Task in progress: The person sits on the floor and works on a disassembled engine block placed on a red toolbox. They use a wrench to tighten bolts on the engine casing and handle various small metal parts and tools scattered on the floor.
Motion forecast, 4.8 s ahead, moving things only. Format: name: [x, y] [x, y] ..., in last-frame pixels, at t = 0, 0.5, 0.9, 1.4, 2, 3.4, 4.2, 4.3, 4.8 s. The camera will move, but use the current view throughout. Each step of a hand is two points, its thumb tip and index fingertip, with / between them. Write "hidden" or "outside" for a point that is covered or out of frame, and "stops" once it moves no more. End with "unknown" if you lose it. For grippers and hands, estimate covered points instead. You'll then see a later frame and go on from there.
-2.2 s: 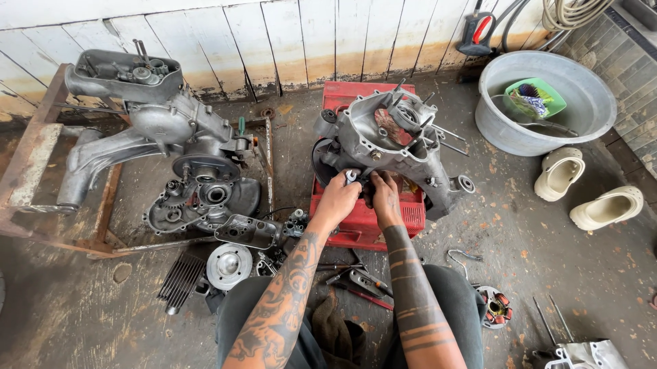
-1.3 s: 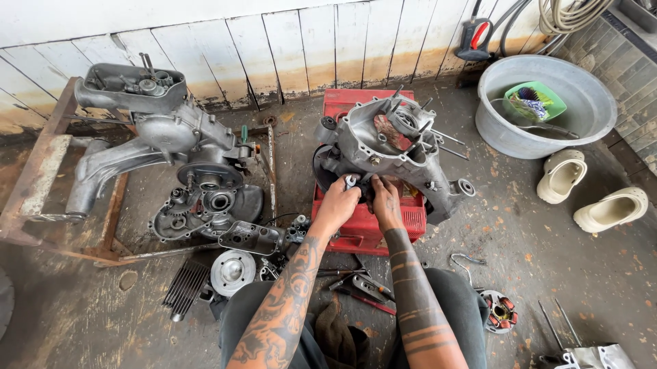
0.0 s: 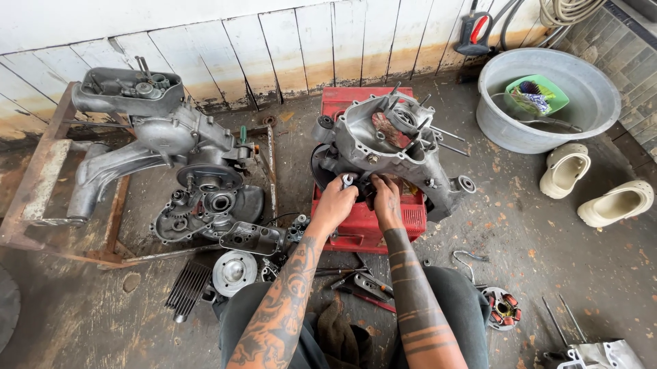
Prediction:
shiny silver open-end wrench: [347, 181] [346, 181] [346, 182] [347, 183] [346, 183] [378, 201] stops
left hand: [357, 192]/[359, 182] [357, 193]/[359, 182] [357, 191]/[359, 181] [357, 192]/[359, 181] [357, 191]/[360, 181] [352, 199]/[351, 190] [353, 203]/[354, 194] stops
right hand: [376, 175]/[369, 178] [376, 176]/[369, 182] [375, 176]/[369, 178] [377, 174]/[371, 179] [374, 176]/[368, 177] [374, 220]/[370, 219] [368, 221]/[366, 219] [368, 221]/[367, 218] [373, 215]/[374, 203]

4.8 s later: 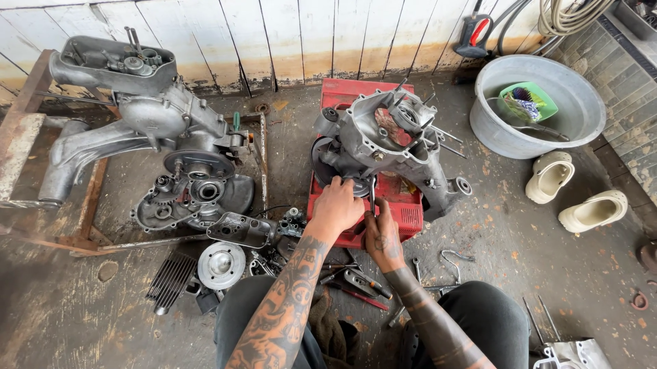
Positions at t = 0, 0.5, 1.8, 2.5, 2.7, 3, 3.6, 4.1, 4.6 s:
shiny silver open-end wrench: [373, 197] [374, 197] [376, 207] [382, 206] [387, 213] [448, 200] [470, 199] [459, 198] [441, 211]
left hand: [351, 200]/[351, 191] [351, 201]/[350, 190] [355, 207]/[347, 196] [360, 206]/[351, 197] [362, 206]/[357, 196] [373, 213]/[368, 204] [378, 220]/[376, 208] [384, 220]/[378, 210] [386, 224]/[380, 213]
right hand: [371, 213]/[372, 201] [372, 208]/[375, 194] [379, 199]/[378, 191] [384, 201]/[382, 196] [389, 219]/[384, 214] [448, 200]/[444, 196] [462, 195]/[464, 193] [454, 198]/[456, 194] [431, 223]/[441, 201]

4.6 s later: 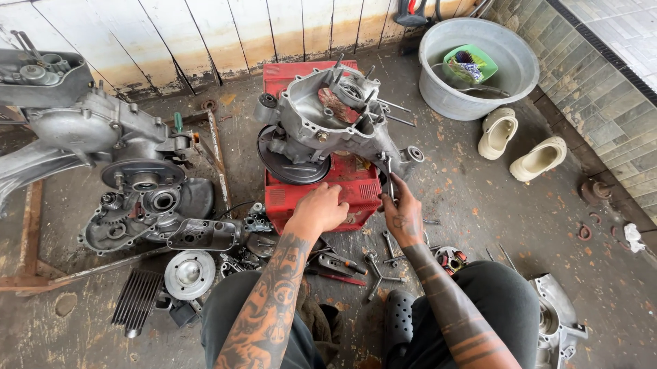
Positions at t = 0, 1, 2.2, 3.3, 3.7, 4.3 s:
shiny silver open-end wrench: [391, 182] hidden [392, 269] stops
dark steel wrench: [390, 247] [390, 247] [385, 229] [415, 195] [421, 175] [413, 167]
left hand: [343, 204]/[337, 195] [361, 217]/[355, 213] [361, 221]/[358, 214] [350, 211]/[348, 208] [341, 217]/[339, 215] [319, 223]/[315, 211]
right hand: [385, 196]/[393, 173] [406, 267]/[405, 265] [386, 242]/[395, 241] [408, 187]/[411, 171] [425, 172]/[436, 157] [416, 165]/[426, 168]

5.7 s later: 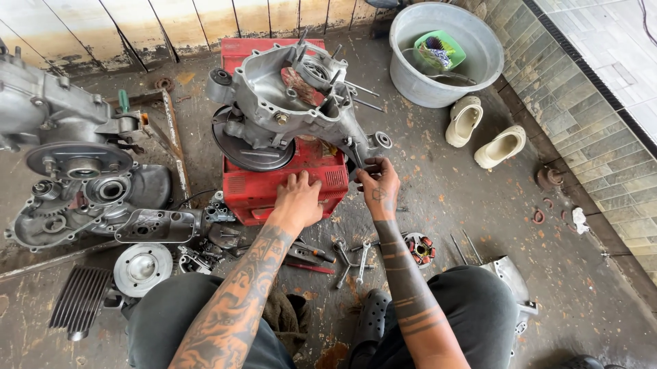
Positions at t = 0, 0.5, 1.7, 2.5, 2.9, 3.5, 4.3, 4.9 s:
dark steel wrench: [358, 160] [356, 157] [354, 157] [361, 161] [383, 161] [372, 150] [369, 152] [355, 167]
left hand: [319, 206]/[317, 187] [318, 207]/[318, 185] [304, 125]/[299, 104] [304, 128]/[302, 108] [315, 134]/[305, 106] [299, 148]/[295, 108] stops
right hand: [359, 170]/[367, 165] [358, 166]/[355, 166] [356, 168]/[352, 168] [370, 169]/[363, 168] [392, 170]/[395, 164] [382, 157]/[378, 153] [378, 158]/[375, 154] [350, 178]/[355, 174]

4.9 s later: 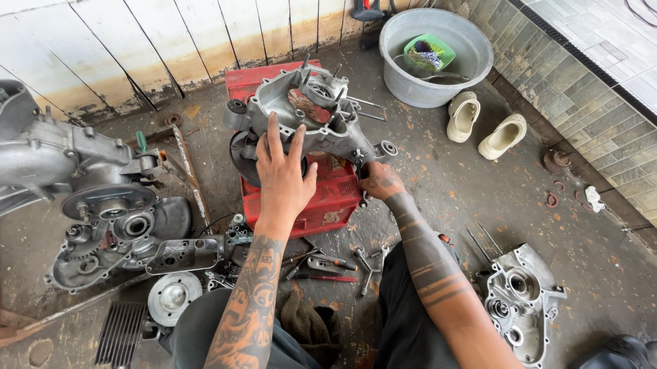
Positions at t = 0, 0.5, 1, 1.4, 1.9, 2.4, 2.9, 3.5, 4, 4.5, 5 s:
dark steel wrench: [362, 174] [369, 166] [370, 163] [368, 163] [366, 184] [368, 164] [368, 163] [368, 179] [369, 166] [370, 171] [361, 181]
right hand: [360, 185]/[363, 181] [375, 172]/[375, 167] [377, 169]/[374, 166] [375, 170]/[373, 165] [368, 185]/[368, 182] [376, 170]/[372, 171] [372, 168]/[370, 170] [368, 181]/[367, 179] [374, 170]/[371, 173] [370, 174]/[369, 173] [363, 181]/[365, 178]

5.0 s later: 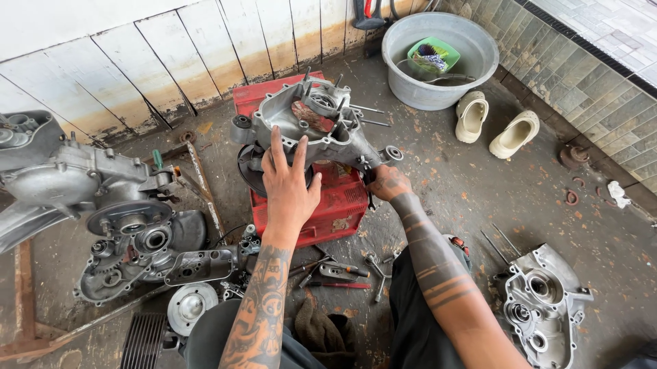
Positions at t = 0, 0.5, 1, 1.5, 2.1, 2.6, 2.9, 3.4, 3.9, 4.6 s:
dark steel wrench: [368, 186] [375, 175] [375, 171] [375, 167] [368, 185] [392, 179] [382, 185] [379, 186] stops
right hand: [370, 186]/[372, 182] [373, 178]/[376, 181] [377, 175]/[377, 181] [379, 172]/[379, 169] [367, 184]/[369, 177] [379, 160]/[375, 169] [366, 159]/[366, 173] stops

